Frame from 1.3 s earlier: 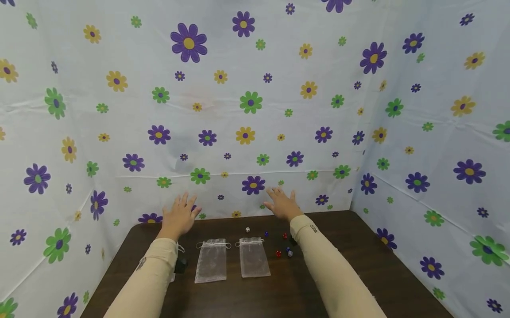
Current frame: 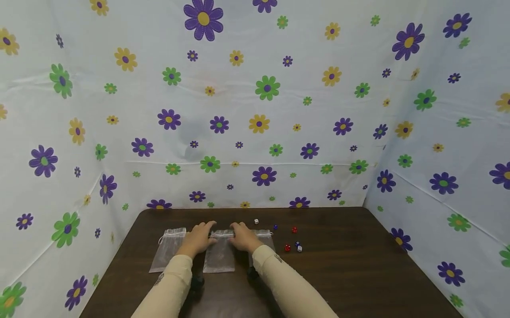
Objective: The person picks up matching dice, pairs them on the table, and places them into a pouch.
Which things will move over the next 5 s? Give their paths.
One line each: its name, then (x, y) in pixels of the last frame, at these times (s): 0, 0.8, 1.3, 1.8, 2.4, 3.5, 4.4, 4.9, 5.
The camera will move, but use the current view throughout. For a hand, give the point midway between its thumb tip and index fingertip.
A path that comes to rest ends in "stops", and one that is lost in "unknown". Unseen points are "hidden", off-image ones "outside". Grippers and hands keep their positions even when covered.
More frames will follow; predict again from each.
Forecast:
sheer white drawstring pouch: (220, 252) (220, 250) (218, 248) (218, 246) (216, 227) (215, 244) (213, 249) stops
left hand: (214, 234) (218, 231) (216, 231) (215, 233) (206, 222) (206, 260) (203, 255) stops
right hand: (227, 236) (228, 235) (226, 232) (226, 230) (224, 223) (224, 257) (222, 252) (223, 246) (227, 242)

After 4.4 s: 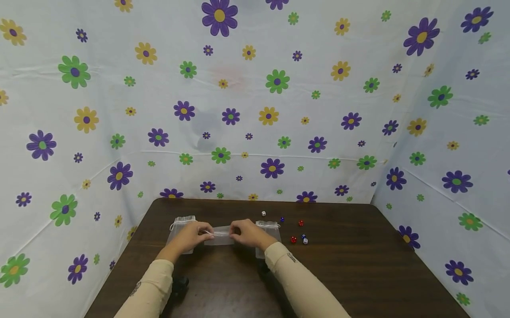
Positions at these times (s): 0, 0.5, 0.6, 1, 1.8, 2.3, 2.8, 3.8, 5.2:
right hand: (229, 239) (231, 233) (235, 229) (251, 222) (291, 213) (299, 220) (298, 223) (288, 227) (290, 242)

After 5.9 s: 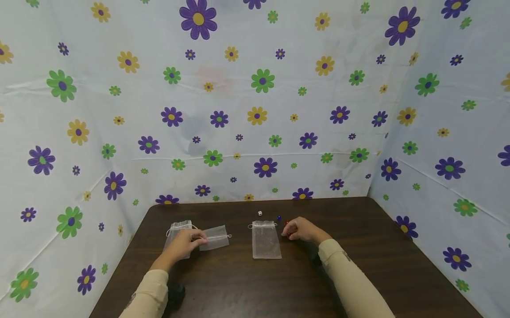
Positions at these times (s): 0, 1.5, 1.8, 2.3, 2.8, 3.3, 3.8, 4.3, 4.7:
red die: (288, 236) (287, 225) (287, 225) (286, 224) (286, 225) hidden hidden hidden hidden
right hand: (287, 238) (290, 227) (289, 226) (287, 225) stops

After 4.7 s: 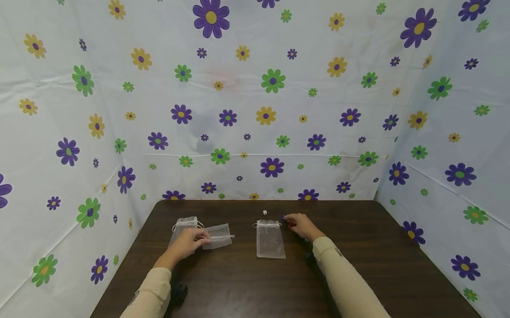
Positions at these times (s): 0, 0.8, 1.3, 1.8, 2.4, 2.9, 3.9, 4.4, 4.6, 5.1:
left hand: (208, 244) (208, 243) (210, 241) (214, 241) (216, 239) (216, 238) (215, 236) (216, 234) (214, 233) (208, 230)
right hand: (288, 226) (285, 223) (278, 213) (261, 212) (242, 209) (230, 204) (223, 219) (226, 222) (226, 221) (233, 219)

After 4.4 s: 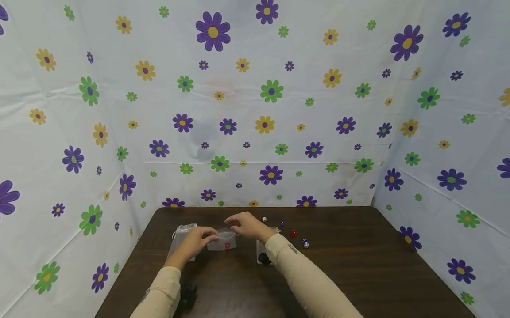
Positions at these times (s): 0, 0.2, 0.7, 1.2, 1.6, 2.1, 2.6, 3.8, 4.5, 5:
left hand: (216, 240) (215, 239) (209, 236) (207, 235) (207, 235) (208, 237) stops
right hand: (226, 228) (226, 227) (233, 225) (258, 222) (283, 226) (288, 234) (289, 234) (289, 233) (284, 226) (272, 222)

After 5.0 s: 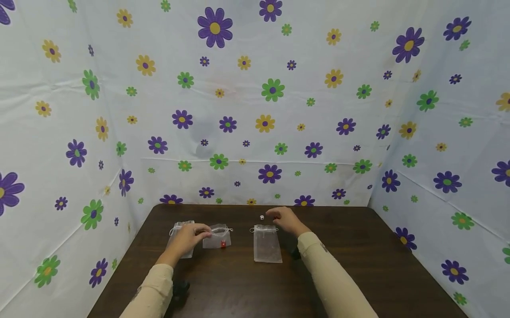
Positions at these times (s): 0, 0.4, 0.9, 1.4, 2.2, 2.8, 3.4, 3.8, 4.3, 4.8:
left hand: (209, 237) (209, 236) (211, 235) (211, 236) (212, 236) (210, 234) (209, 229) (208, 223) (208, 220) (205, 224)
right hand: (270, 220) (257, 217) (240, 220) (225, 216) (215, 214) (220, 233) (224, 228) (224, 220) (225, 218) (228, 221)

